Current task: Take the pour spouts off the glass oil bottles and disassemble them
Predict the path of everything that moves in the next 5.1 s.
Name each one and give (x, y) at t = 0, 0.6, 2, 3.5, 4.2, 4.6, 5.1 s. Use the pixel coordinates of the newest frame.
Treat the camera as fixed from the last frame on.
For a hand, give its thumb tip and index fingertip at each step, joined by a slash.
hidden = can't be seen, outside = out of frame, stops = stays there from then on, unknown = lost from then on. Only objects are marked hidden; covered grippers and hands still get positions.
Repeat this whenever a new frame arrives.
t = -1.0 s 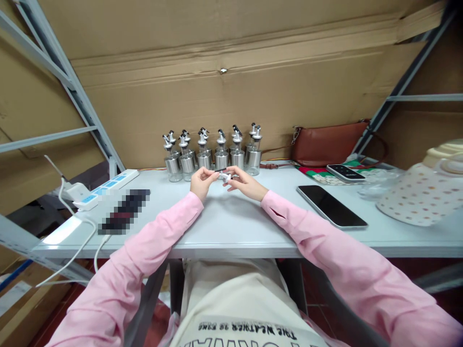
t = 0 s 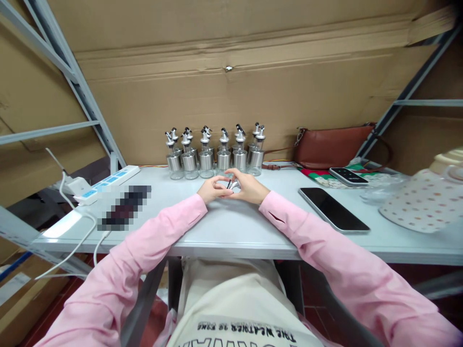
left hand: (235, 194)/(230, 182) (234, 192)/(225, 189) (234, 187)/(225, 190) (232, 184)/(228, 185) (231, 182)/(229, 181) (233, 180)/(235, 192) (232, 181)/(234, 194)

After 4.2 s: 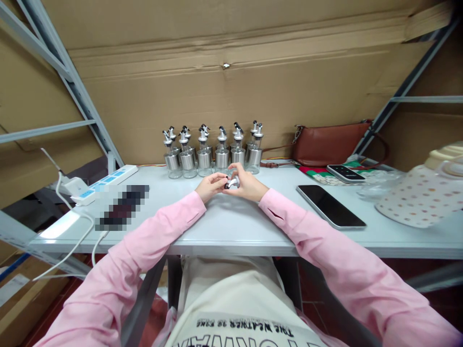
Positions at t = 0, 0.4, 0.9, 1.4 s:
left hand: (229, 180)/(227, 179) (231, 179)/(234, 191) stops
right hand: (224, 192)/(228, 172) (225, 193)/(226, 174) (225, 194)/(226, 180) (225, 194)/(226, 181)

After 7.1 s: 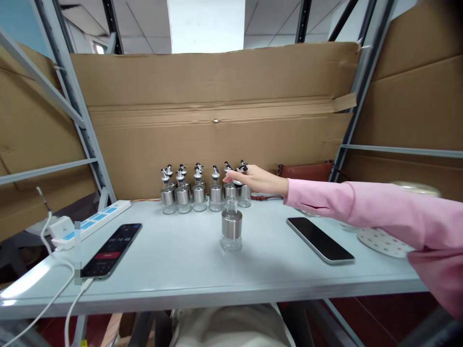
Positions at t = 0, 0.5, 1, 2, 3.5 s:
silver and black pour spout: (239, 174) (236, 186) (232, 198) (230, 203) (215, 172)
glass oil bottle with steel sleeve: (231, 225) (231, 225) (231, 225) (231, 225) (216, 192)

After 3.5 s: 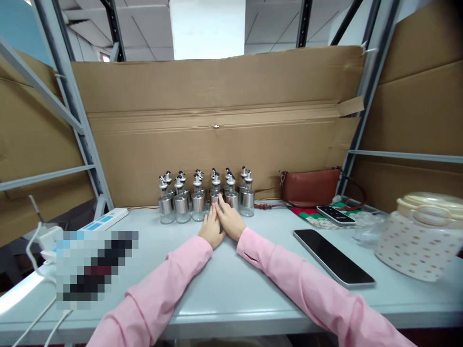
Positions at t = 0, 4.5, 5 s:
glass oil bottle with steel sleeve: (216, 200) hidden (198, 202)
glass oil bottle with steel sleeve: (247, 200) (221, 236) (228, 238)
silver and black pour spout: (248, 177) (221, 197) (227, 198)
left hand: (226, 230)/(222, 208) (224, 195)/(223, 182) (232, 224)/(220, 201)
right hand: (222, 214)/(215, 204) (218, 205)/(215, 198) (224, 198)/(220, 198)

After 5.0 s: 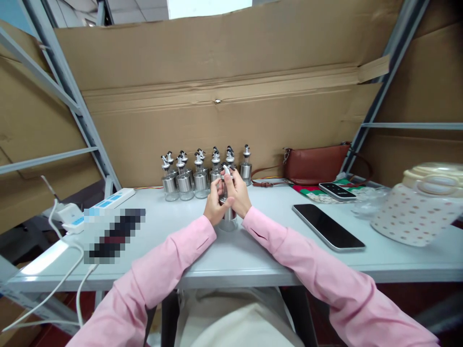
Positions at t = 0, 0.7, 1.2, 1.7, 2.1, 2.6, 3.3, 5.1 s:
glass oil bottle with steel sleeve: (229, 210) (230, 207) (237, 198) (245, 182) (245, 179) stops
silver and black pour spout: (227, 173) (231, 174) (233, 175) (243, 178) (244, 181) (241, 184) (232, 188) (233, 186)
left hand: (232, 197)/(221, 178) (231, 194)/(233, 192) (237, 218)/(236, 199) (237, 218)/(241, 210) (237, 218)/(240, 209) (234, 213)/(231, 193) (231, 210)/(227, 191) unknown
right hand: (225, 173)/(220, 174) (227, 177)/(226, 166) (237, 179)/(225, 174) (240, 179)/(237, 181) (236, 184)/(237, 186) (234, 186)/(235, 187) (227, 189)/(228, 192) (229, 185)/(233, 194)

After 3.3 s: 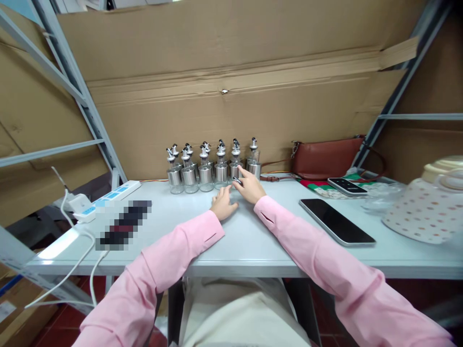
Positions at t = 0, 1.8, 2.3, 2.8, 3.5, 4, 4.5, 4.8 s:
silver and black pour spout: (238, 181) (239, 179) (238, 180) (239, 179) (224, 189) (224, 192) (215, 187) (219, 193)
right hand: (233, 182)/(234, 186) (235, 179)/(239, 187) (234, 180)/(239, 187) (233, 178)/(235, 183) (222, 190)/(220, 182) (235, 176)/(235, 185) (239, 191)/(232, 193) (234, 197)/(228, 186)

